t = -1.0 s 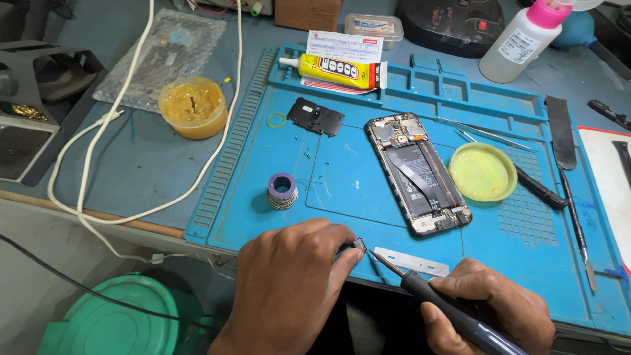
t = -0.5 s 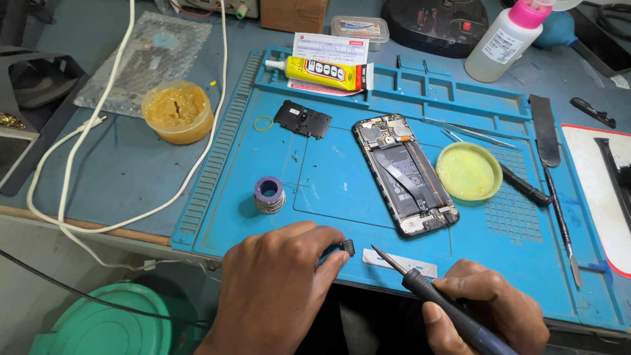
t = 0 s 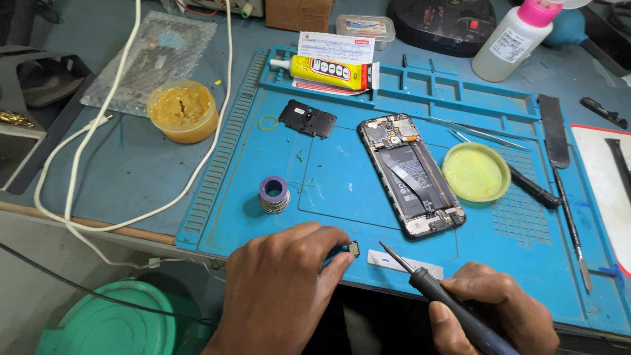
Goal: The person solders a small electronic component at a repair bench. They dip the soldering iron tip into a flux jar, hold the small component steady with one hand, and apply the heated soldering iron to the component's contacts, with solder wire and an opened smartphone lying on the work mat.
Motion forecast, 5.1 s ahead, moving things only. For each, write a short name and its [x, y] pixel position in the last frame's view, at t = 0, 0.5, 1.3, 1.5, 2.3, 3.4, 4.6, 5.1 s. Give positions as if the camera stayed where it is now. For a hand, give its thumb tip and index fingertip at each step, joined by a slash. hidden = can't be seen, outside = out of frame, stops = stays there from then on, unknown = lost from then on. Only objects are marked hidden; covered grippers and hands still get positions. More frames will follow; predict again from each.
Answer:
soldering iron with dark handle: [444, 299] [438, 301] [424, 305] [426, 306] [425, 306] [431, 301] [427, 273] [433, 281]
left hand: [349, 259]/[340, 247] [351, 261]/[341, 250] [352, 260]/[338, 254] [353, 259]/[338, 255] [351, 259]/[338, 255] [344, 262]/[337, 251] [322, 258]/[310, 230] [323, 248]/[320, 236]
right hand: [436, 301]/[451, 288] [432, 302]/[445, 290] [414, 306]/[431, 291] [416, 306]/[433, 290] [416, 306]/[432, 293] [426, 297]/[442, 293] [419, 276]/[441, 258] [439, 280]/[449, 271]

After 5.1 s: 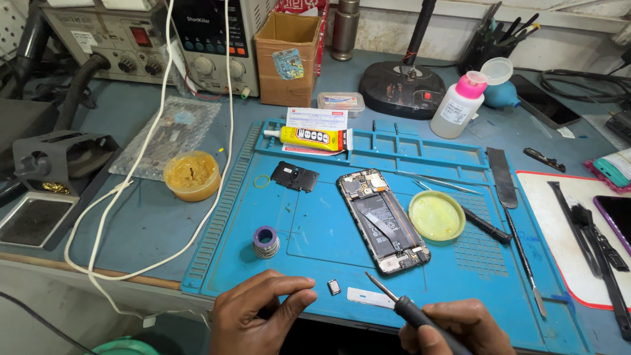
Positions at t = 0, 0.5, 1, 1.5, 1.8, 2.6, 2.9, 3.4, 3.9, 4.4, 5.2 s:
soldering iron with dark handle: [422, 321] [465, 312] [449, 310] [405, 334] [405, 342] [406, 346] [406, 346] [405, 345] [406, 346] [417, 342] [415, 345]
left hand: [313, 290]/[309, 280] [313, 293]/[311, 277] [316, 292]/[315, 272] [322, 314]/[338, 292] [329, 318]/[338, 296] [328, 323]/[339, 298] [329, 322]/[340, 299] [327, 325]/[338, 300] [326, 325]/[338, 298] [325, 312]/[332, 287] [330, 304]/[332, 284]
right hand: [428, 321]/[436, 311] [485, 311]/[470, 301] [441, 314]/[447, 296] [401, 339]/[409, 325] [406, 352]/[411, 335] [408, 354]/[413, 338] outside/[411, 337] outside/[410, 336] outside/[411, 337] outside/[427, 333] outside/[423, 337]

